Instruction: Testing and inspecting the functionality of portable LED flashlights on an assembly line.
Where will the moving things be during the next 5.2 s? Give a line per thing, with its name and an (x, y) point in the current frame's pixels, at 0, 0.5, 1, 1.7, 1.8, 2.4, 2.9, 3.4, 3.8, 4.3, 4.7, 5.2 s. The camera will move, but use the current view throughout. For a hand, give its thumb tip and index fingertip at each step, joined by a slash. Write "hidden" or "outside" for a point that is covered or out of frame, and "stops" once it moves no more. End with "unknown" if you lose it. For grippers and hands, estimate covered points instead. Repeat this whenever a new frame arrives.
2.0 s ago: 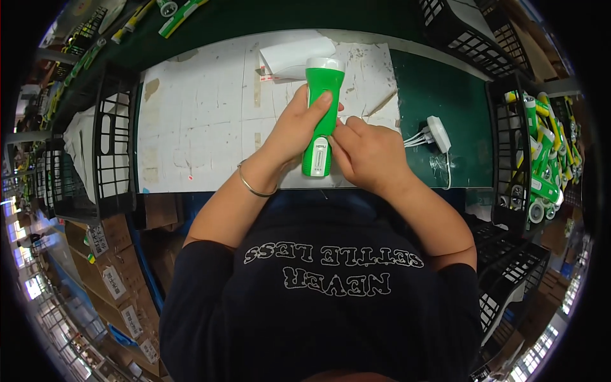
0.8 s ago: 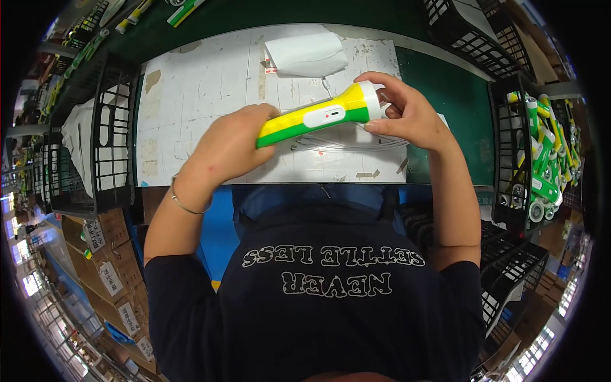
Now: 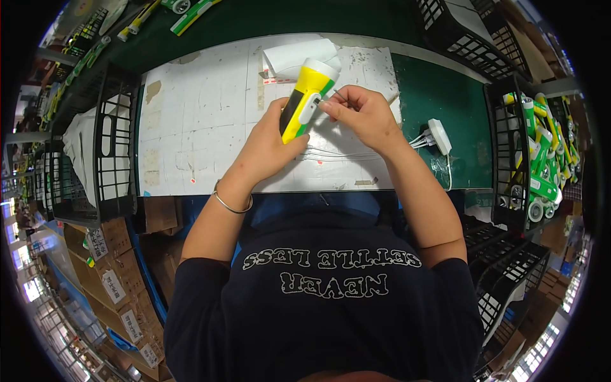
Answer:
green and yellow flashlight: (305, 103) (316, 98) (349, 73) (553, 153) (553, 139) (556, 147) stops
green and yellow flashlight: (194, 14) (194, 14) (194, 14) (213, 2) (212, 7) (262, 24) (325, 109) (335, 124) (347, 143) (377, 153) (348, 156) (349, 151)
thin metal pick tool: (340, 95) (352, 98) hidden hidden hidden hidden (381, 135) hidden hidden hidden hidden hidden
left hand: (303, 138)/(290, 105) (304, 132)/(297, 92) (289, 80)/(291, 53) (222, 22)/(206, 4) (218, 20)/(204, 8) (256, 7)/(279, 16) (318, 86)/(336, 96) (324, 98)/(341, 103) (335, 161)/(347, 130) (358, 178)/(363, 129) (342, 101)/(348, 94) (351, 99)/(356, 101)
right hand: (324, 108)/(329, 111) (331, 107)/(338, 115) (363, 126)/(373, 120) (545, 167)/(556, 178) (545, 160)/(554, 168) (512, 119)/(515, 105) (369, 142)/(373, 129) (331, 169)/(322, 165) (323, 197)/(325, 165) (323, 199)/(323, 169) (320, 206)/(314, 202) (318, 192)/(320, 202)

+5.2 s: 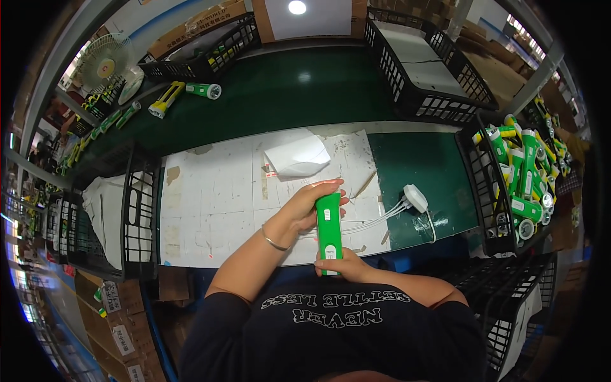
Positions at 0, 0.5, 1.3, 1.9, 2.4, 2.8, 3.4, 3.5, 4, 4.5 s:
green and yellow flashlight: (329, 227) (315, 207) (312, 208) (309, 222) (311, 224) (310, 226) (310, 216) (307, 217) (294, 198) (308, 191)
white charging cable: (363, 222) (363, 222) (363, 222) (363, 222) (363, 222) (363, 222) (363, 222) (363, 222) (332, 227) (351, 221)
thin metal pick tool: hidden hidden (331, 208) (347, 195) (349, 197) (349, 198) hidden hidden hidden (338, 189)
left hand: (334, 184)/(340, 183) (313, 181)/(320, 185) (303, 181)/(318, 184) (323, 231)/(317, 203) (326, 236)/(320, 209) (326, 237)/(321, 209) (280, 246)/(278, 226) (280, 249)/(279, 227) (301, 225)/(290, 197) (312, 220)/(299, 189)
right hand: (316, 263)/(319, 271) (349, 221)/(343, 230) (320, 222)/(338, 224) (331, 217)/(328, 194) (331, 219)/(331, 201) (330, 219)/(331, 202) (353, 220)/(343, 181) (349, 221)/(338, 181) (317, 206)/(320, 202) (327, 195)/(328, 196)

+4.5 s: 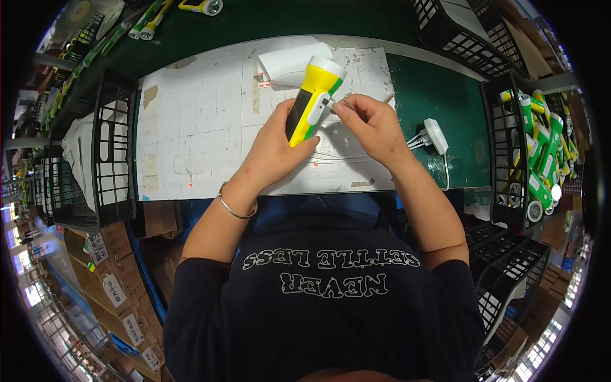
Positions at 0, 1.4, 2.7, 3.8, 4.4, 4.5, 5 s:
green and yellow flashlight: (310, 105) (329, 138) (338, 107) (556, 135) (553, 139) stops
green and yellow flashlight: (200, 6) (200, 6) (200, 6) outside (305, 9) (314, 22) (321, 98)
white charging cable: (361, 148) (375, 150) stops
thin metal pick tool: (349, 106) hidden hidden hidden hidden hidden (339, 144)
left hand: (314, 141)/(299, 103) (288, 68)/(336, 45) (330, 83)/(347, 97) (251, 13)/outside (260, 0)/(294, 4) (278, 20)/(313, 23) (305, 71)/(330, 89)
right hand: (336, 112)/(336, 114) (336, 199)/(321, 187) (320, 165)/(335, 141) (552, 142)/(557, 140) (344, 102)/(348, 74) (325, 116)/(320, 100) (328, 151)/(323, 145)

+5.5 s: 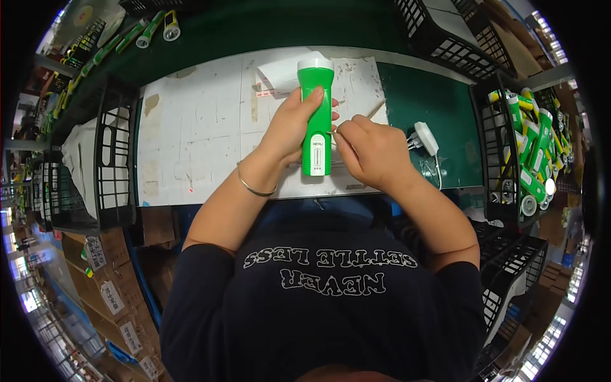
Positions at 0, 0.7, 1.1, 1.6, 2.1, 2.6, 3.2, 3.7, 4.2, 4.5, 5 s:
green and yellow flashlight: (316, 117) (300, 114) (315, 129) (313, 133) (279, 126) (298, 117) (308, 112) (328, 135) (331, 144) (327, 136) (329, 142)
white charging cable: (411, 139) (411, 139) (411, 139) (411, 139) (332, 157) (354, 151) (359, 157) (355, 146) stops
thin metal pick tool: (333, 133) hidden hidden hidden hidden (339, 113) (345, 110) hidden hidden hidden hidden
left hand: (319, 89)/(327, 92) (276, 78)/(305, 86) (318, 105)/(324, 104) (293, 164)/(296, 129) (284, 158)/(278, 127) (302, 152)/(290, 117) (301, 143)/(289, 106) (317, 173)/(310, 126) (322, 177)/(322, 137) (312, 165)/(314, 126) (318, 167)/(320, 128)
right hand: (341, 140)/(346, 139) (326, 190)/(330, 181) (324, 133)/(351, 137) (349, 144)/(339, 104) (308, 135)/(313, 118) (320, 127)/(320, 129) (326, 120)/(326, 124) (346, 99)/(341, 101) (355, 115)/(350, 113) (352, 99)/(346, 104) (336, 109)/(343, 110)

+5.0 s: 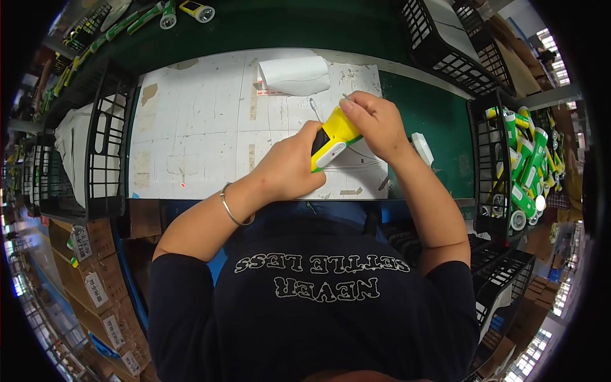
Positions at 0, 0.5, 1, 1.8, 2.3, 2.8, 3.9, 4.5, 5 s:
green and yellow flashlight: (330, 141) (324, 157) (322, 179) (322, 147) (305, 134) (463, 89) (514, 129) stops
green and yellow flashlight: (197, 11) (197, 11) (197, 11) (197, 11) (197, 11) (197, 11) outside (316, 94) (319, 117)
thin metal pick tool: hidden (335, 116) (362, 130) (374, 102) hidden hidden hidden hidden (365, 147)
left hand: (314, 166)/(319, 127) (325, 179)/(325, 138) (322, 214)/(345, 189) (337, 135)/(339, 126) (310, 104)/(326, 111) (279, 82)/(310, 69) (235, 14)/outside (310, 74)/(328, 84) (312, 90)/(333, 102)
right hand: (339, 109)/(344, 112) (330, 181)/(316, 115) (351, 149)/(328, 121) (380, 81)/(356, 95) (355, 137)/(339, 150) (446, 145)/(452, 143) (517, 142)/(523, 132) (382, 137)/(379, 123) (360, 158)/(361, 156)

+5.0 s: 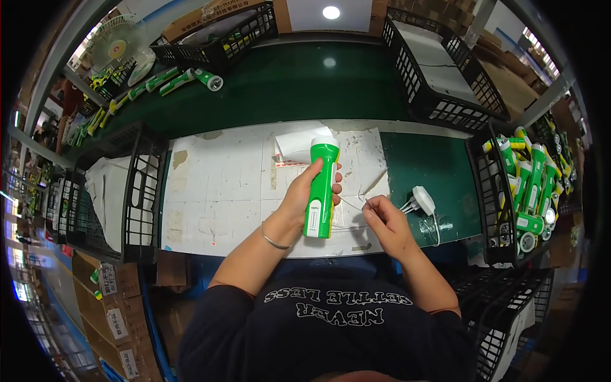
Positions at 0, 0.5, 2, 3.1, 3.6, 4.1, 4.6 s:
green and yellow flashlight: (321, 188) (324, 187) (305, 210) (313, 176) (318, 181) (157, 147) (134, 202)
white charging cable: (353, 205) (353, 205) (353, 205) (355, 213) (357, 214) (333, 204) (333, 204)
thin metal pick tool: (368, 203) (339, 197) hidden hidden (342, 181) (355, 195) (343, 201)
left hand: (319, 159)/(338, 167) (311, 154)/(337, 170) (308, 236)/(305, 209) (314, 200)/(302, 171) (315, 205)/(306, 176) (189, 157)/(150, 153) (128, 188)/(124, 191)
right hand: (365, 214)/(366, 211) (340, 211)/(347, 212) (337, 208)/(326, 173) (331, 187)/(337, 192) (331, 191)/(337, 197) (342, 198)/(347, 190) (333, 206)/(335, 193)

